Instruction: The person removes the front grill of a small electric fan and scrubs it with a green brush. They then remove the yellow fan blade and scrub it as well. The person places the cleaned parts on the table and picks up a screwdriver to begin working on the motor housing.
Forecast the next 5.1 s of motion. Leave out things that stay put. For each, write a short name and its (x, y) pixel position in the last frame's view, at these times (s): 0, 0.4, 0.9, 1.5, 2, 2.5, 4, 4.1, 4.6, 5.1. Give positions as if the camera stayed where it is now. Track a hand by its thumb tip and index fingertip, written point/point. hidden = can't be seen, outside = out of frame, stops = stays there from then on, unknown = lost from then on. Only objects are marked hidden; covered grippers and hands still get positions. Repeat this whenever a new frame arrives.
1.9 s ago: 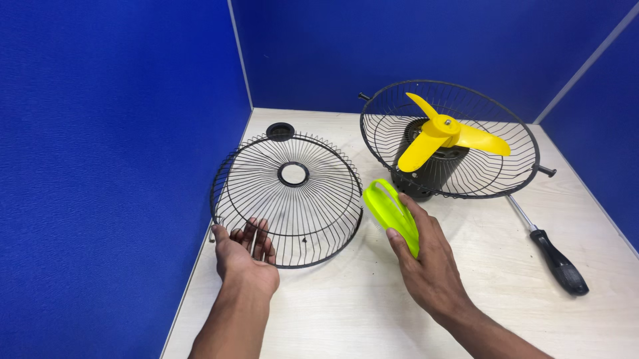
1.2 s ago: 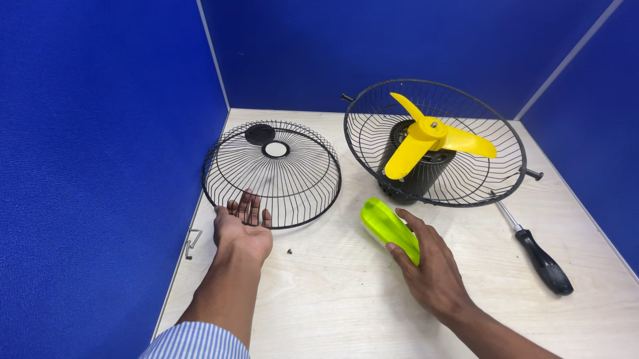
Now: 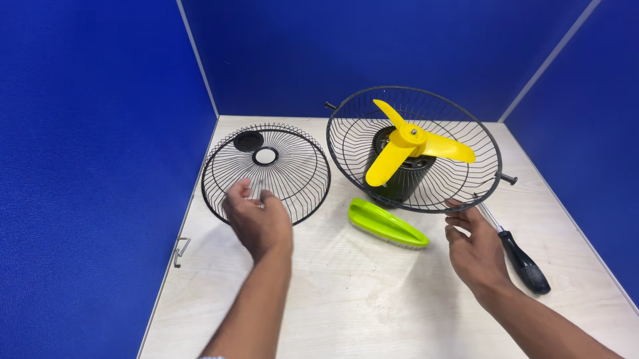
green scrub brush: (386, 223) (360, 226) (315, 229) (265, 244) (265, 237) stops
yellow three-blade fan propeller: (409, 139) (409, 139) (409, 139) (409, 139) (409, 139) (409, 139) (409, 139) (409, 139) (409, 139) (402, 158)
black fan motor with rear wire grill: (401, 163) (401, 163) (401, 163) (401, 163) (401, 163) (400, 163) (395, 190) stops
left hand: (264, 194)/(247, 184) (381, 236)/(346, 235) (320, 251)/(301, 235) (265, 267)/(248, 251) (327, 229)/(319, 214) (377, 213)/(365, 175) (305, 218)/(303, 204) (282, 199)/(283, 193) (355, 177)/(352, 163) (370, 196)/(370, 164)
right hand: (450, 230)/(449, 204) (375, 261)/(376, 231) (374, 250)/(372, 238) (399, 239)/(396, 229) (412, 223)/(423, 199) (405, 219)/(421, 169) (477, 216)/(466, 207) (497, 222)/(497, 207) (537, 131)/(554, 108) (401, 195)/(406, 144)

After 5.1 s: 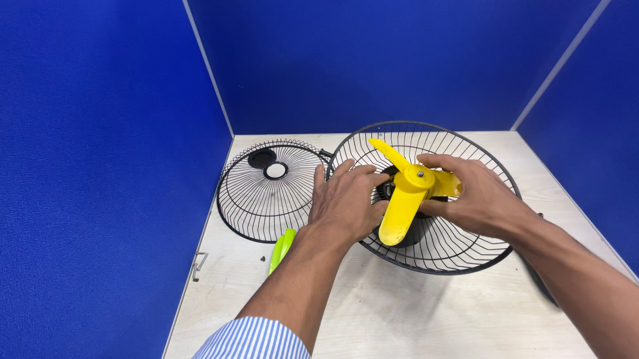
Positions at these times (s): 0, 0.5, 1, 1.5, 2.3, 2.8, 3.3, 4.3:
yellow three-blade fan propeller: (416, 181) (417, 182) (418, 180) (416, 179) (421, 163) (444, 114) (464, 135) (493, 136)
black fan motor with rear wire grill: (407, 204) (406, 206) (408, 205) (406, 206) (409, 205) (417, 203) (417, 204) (418, 187)
left hand: (385, 210)/(384, 178) (393, 208)/(393, 185) (401, 210)/(389, 185) (406, 214)/(387, 183) (413, 193)/(402, 173) (420, 196)/(412, 184) (420, 196)/(413, 185) (420, 175)/(416, 163)
right hand: (415, 209)/(420, 158) (420, 208)/(414, 165) (441, 184)/(451, 162) (422, 198)/(442, 168) (435, 180)/(439, 153) (462, 133)/(456, 109) (476, 150)/(479, 132) (506, 151)/(507, 133)

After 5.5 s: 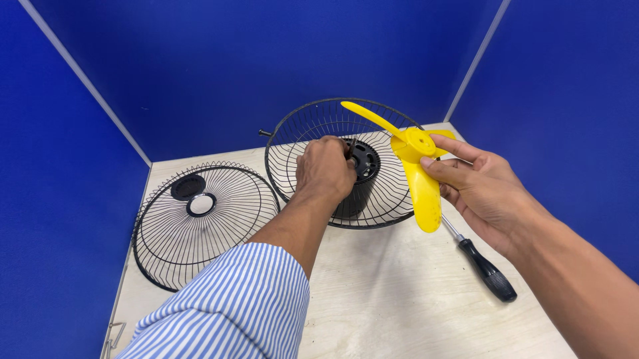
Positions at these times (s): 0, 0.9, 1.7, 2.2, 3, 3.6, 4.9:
green scrub brush: (217, 304) (217, 304) (217, 304) (284, 333) (289, 275) (285, 280) (289, 273)
yellow three-blade fan propeller: (415, 145) (277, 193) (223, 287) (234, 276) (241, 288) (253, 285) (247, 282)
black fan motor with rear wire grill: (354, 175) (335, 198) stops
left hand: (353, 165)/(345, 152) (272, 192)/(272, 189) (215, 290)/(214, 285) (229, 278)/(229, 273) (233, 286)/(239, 282) (244, 279)/(243, 271) (239, 279)/(243, 273)
right hand: (426, 160)/(430, 142) (303, 224)/(316, 189) outside/(271, 271) outside/(283, 277) (291, 312)/(301, 225) (295, 320)/(291, 236) (294, 312)/(300, 228)

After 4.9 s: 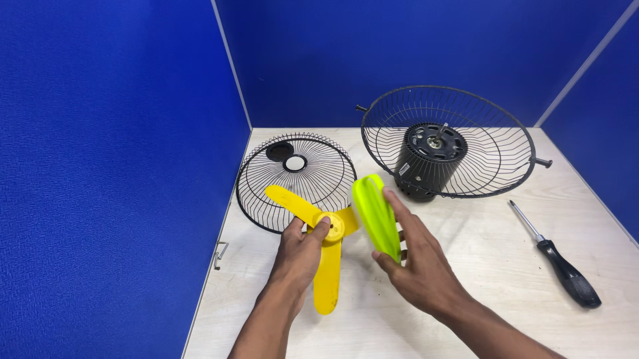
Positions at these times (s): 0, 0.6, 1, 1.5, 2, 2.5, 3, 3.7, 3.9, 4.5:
green scrub brush: (377, 218) (373, 226) (384, 215) (373, 223) (373, 224) (384, 222) (386, 221) (395, 220) (398, 219) (405, 215)
yellow three-blade fan propeller: (330, 226) (336, 231) (331, 221) (343, 239) (339, 240) (340, 239) (338, 241) (343, 233) (336, 226) (326, 218)
left hand: (327, 220)/(326, 220) (331, 225)/(327, 224) (341, 228)/(328, 214) (332, 258)/(354, 246) (327, 256)/(345, 246) (329, 256)/(344, 247) (326, 257)/(343, 245) (329, 250)/(341, 228) (328, 251)/(328, 212) (346, 243)/(315, 177)
right hand: (372, 257)/(386, 186) (369, 264)/(378, 197) (378, 247)/(393, 187) (376, 251)/(376, 198) (377, 254)/(376, 202) (386, 250)/(389, 197) (388, 249)/(392, 200) (395, 245)/(400, 207) (398, 242)/(404, 209) (401, 240)/(407, 209)

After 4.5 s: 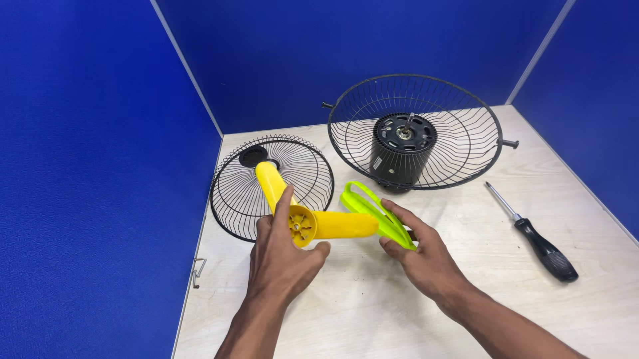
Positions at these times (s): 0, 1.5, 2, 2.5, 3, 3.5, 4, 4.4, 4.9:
yellow three-blade fan propeller: (300, 225) (317, 237) (320, 235) (319, 235) (323, 235) (323, 236) (318, 240) (317, 238) (319, 235)
left hand: (322, 249)/(285, 184) (323, 233)/(318, 224) (323, 233)/(321, 225) (323, 234)/(320, 227) (328, 231)/(322, 225) (328, 234)/(322, 228) (324, 237)/(318, 230) (323, 236)/(318, 230) (322, 229)/(320, 227)
right hand: (379, 239)/(383, 206) (384, 245)/(377, 199) (384, 243)/(382, 195) (385, 243)/(379, 197) (388, 238)/(385, 193) (388, 242)/(382, 199) (388, 246)/(380, 203) (385, 248)/(378, 204) (375, 257)/(374, 206)

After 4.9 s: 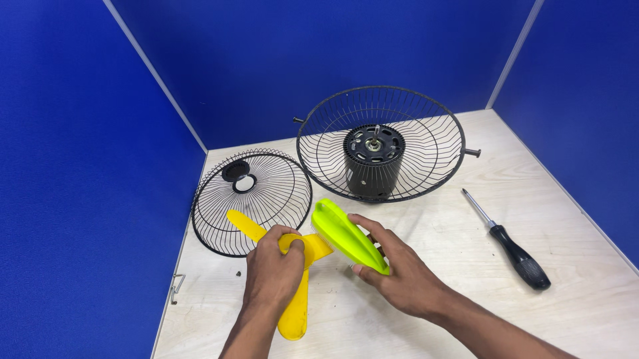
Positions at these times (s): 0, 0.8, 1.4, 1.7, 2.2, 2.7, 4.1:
green scrub brush: (348, 235) (348, 234) (348, 230) (332, 249) (320, 245) (325, 244) (325, 276)
yellow three-blade fan propeller: (295, 249) (294, 251) (284, 233) (278, 225) (278, 227) (295, 229) (288, 239)
left hand: (296, 244)/(297, 241) (297, 239)/(297, 242) (281, 229)/(272, 215) (274, 220)/(269, 207) (271, 209)/(251, 201) (255, 213)/(233, 200) (274, 252)/(273, 260)
right hand: (350, 271)/(349, 218) (350, 268)/(351, 218) (346, 263)/(360, 211) (341, 273)/(326, 252) (331, 279)/(318, 243) (339, 284)/(332, 246) (343, 296)/(334, 256)

